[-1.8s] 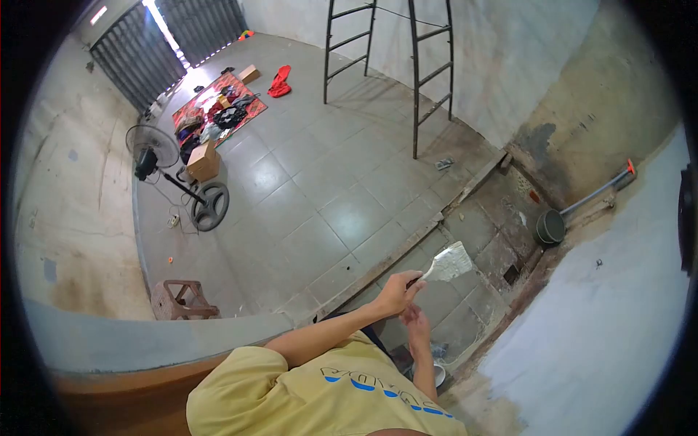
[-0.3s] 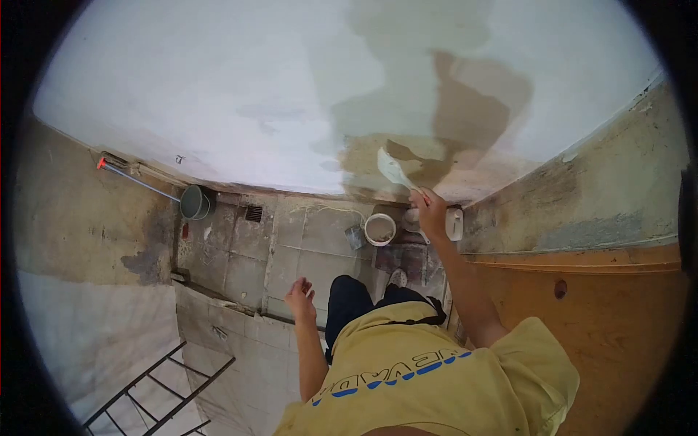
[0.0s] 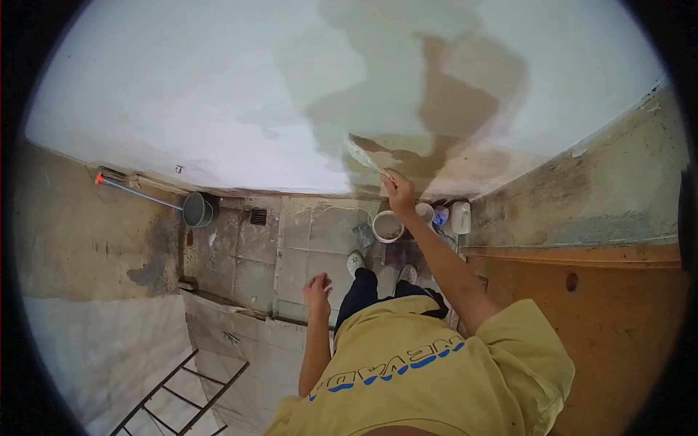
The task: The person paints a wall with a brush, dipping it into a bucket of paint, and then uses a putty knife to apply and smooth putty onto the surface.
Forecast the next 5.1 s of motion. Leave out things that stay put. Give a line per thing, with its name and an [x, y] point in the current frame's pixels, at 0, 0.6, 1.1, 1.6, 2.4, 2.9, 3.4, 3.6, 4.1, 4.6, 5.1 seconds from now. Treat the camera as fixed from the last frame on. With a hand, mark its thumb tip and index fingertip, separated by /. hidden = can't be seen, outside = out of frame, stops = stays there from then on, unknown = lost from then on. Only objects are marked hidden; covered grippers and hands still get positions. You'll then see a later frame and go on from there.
paint-covered wide brush: [364, 159] [396, 175] [368, 159] [355, 156] [345, 164] [392, 156] [381, 164] [362, 152] [406, 156] [352, 142] [417, 164]
left hand: [320, 271]/[323, 271] [311, 230]/[314, 230] [325, 244]/[328, 245] [305, 263]/[308, 264] [282, 193]/[288, 198] [320, 244]/[323, 246] [301, 256]/[304, 257] [310, 262]/[313, 265] [305, 256]/[309, 257] [311, 249]/[315, 250] [313, 248]/[316, 251]
right hand: [385, 175]/[386, 169] [404, 198]/[410, 193] [376, 181]/[382, 176] [369, 178]/[374, 172] [371, 188]/[373, 180] [406, 184]/[411, 177] [393, 190]/[397, 183] [379, 180]/[384, 170] [412, 181]/[416, 174] [372, 162]/[374, 153] [432, 192]/[437, 185]

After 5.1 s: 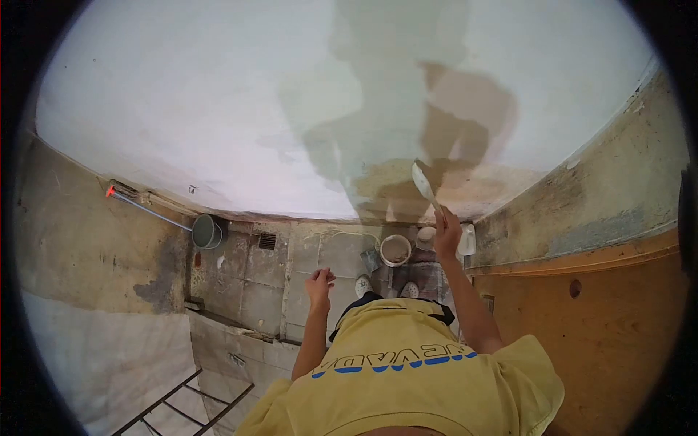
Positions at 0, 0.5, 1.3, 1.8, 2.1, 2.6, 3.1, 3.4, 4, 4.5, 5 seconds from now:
paint-covered wide brush: [423, 185] [393, 211] [299, 355] [301, 392] [301, 387] [271, 367] [249, 382] [241, 384] [235, 337] [280, 325] [290, 297]
left hand: [326, 266]/[329, 269] [329, 264]/[331, 265] [313, 344]/[326, 338] [309, 378]/[311, 372] [312, 373]/[313, 367] [288, 367]/[291, 362] [261, 383]/[263, 377] [252, 387]/[255, 379] [252, 344]/[256, 339] [294, 352]/[294, 350] [300, 321]/[296, 322]
right hand: [437, 211]/[442, 204] [413, 230]/[414, 225] [307, 340]/[315, 344] [308, 374]/[317, 376] [313, 371]/[319, 374] [293, 369]/[293, 366] [268, 376]/[270, 376] [260, 377]/[263, 379] [260, 337]/[262, 339] [310, 291]/[311, 291] [328, 286]/[328, 282]

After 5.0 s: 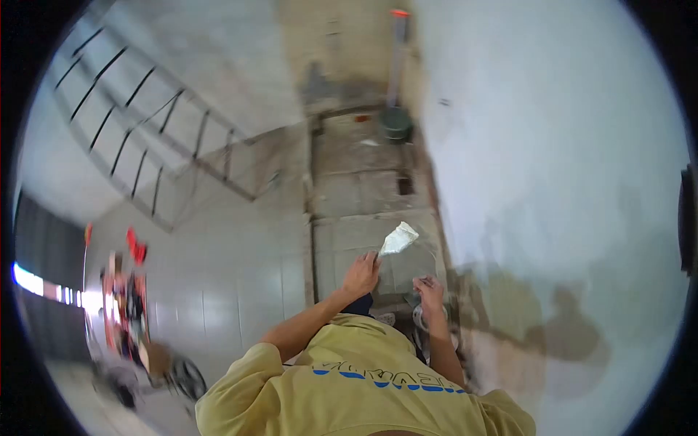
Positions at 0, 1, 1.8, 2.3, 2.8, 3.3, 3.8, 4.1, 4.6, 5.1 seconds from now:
paint-covered wide brush: [396, 241] [516, 276] [528, 382] [525, 277] [536, 330] [522, 354] [545, 281] [544, 335] [521, 387] [530, 312]
left hand: [381, 261]/[377, 255] [506, 287]/[503, 293] [515, 385]/[510, 389] [519, 290]/[517, 296] [532, 342]/[528, 347] [511, 366]/[507, 370] [539, 289]/[534, 297] [540, 347]/[535, 352] [510, 394]/[509, 398] [529, 318]/[528, 326]
right hand: [418, 278]/[421, 277] [329, 378]/[322, 380] outside outside stops

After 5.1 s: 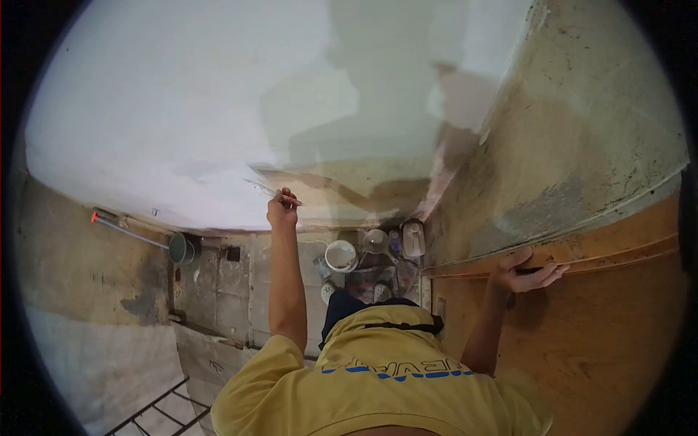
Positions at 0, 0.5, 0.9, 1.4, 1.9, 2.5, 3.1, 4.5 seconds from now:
paint-covered wide brush: [268, 190] [383, 163] [447, 179] [411, 169] [427, 176] [365, 184] [326, 270] [337, 254]
left hand: [279, 188]/[285, 190] [403, 170]/[408, 173] [453, 196]/[455, 199] [402, 184]/[403, 189] [418, 186]/[419, 193] [357, 202]/[360, 208] [327, 278]/[323, 281] [337, 259]/[334, 258]
right hand: [531, 244]/[556, 260] [530, 246]/[556, 260] [530, 247]/[555, 262] [531, 249]/[555, 261] [531, 248]/[555, 261] [531, 247]/[556, 261] [524, 238]/[554, 262] [497, 262]/[512, 265]

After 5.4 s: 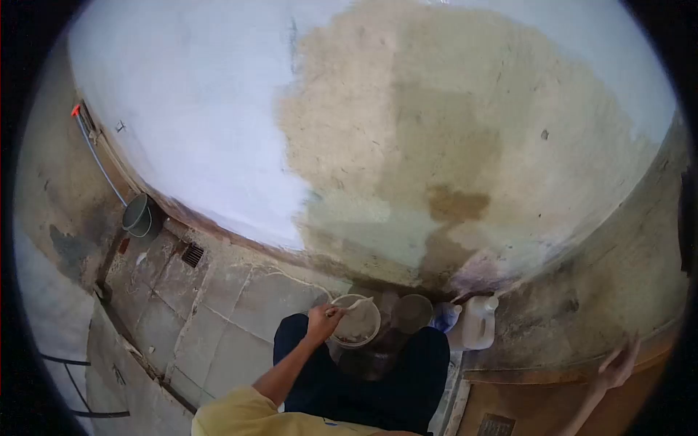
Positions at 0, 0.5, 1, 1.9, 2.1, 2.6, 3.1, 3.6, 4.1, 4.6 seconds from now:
paint-covered wide brush: [353, 305] [339, 306] [380, 186] [514, 14] [513, 6] outside [314, 10] [273, 18] [236, 38] [244, 48]
left hand: [344, 309]/[340, 310] [310, 307]/[318, 310] [309, 201]/[328, 208] outside outside outside [245, 7]/[258, 14] [210, 25]/[223, 27] [190, 51]/[201, 50] [200, 59]/[211, 59]
right hand: [627, 344]/[641, 334] [625, 338]/[635, 327] [624, 335]/[633, 326] [627, 336]/[634, 331] [627, 336]/[633, 331] [628, 335]/[635, 329] [625, 333]/[631, 327] stops

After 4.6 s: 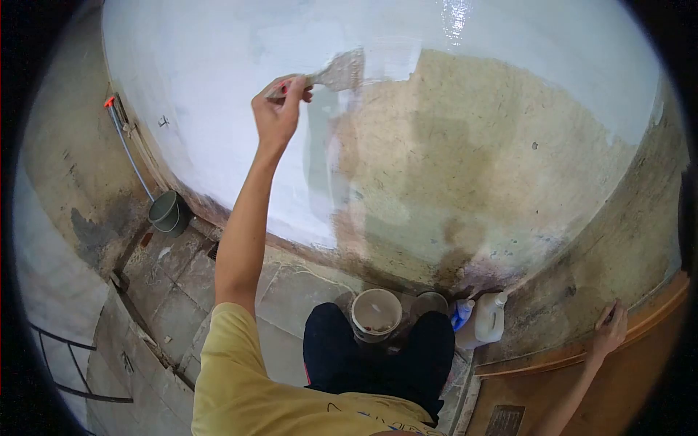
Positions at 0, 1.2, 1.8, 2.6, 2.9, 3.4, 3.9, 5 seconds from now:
paint-covered wide brush: [335, 74] [306, 83] [289, 70] [281, 97] [352, 219] [386, 243] [381, 66] [293, 70]
left hand: [303, 75]/[307, 76] [281, 86]/[286, 86] [259, 73]/[265, 74] [249, 106]/[257, 106] [333, 222]/[334, 231] [362, 239]/[361, 251] [336, 62]/[342, 63] [254, 74]/[260, 72]

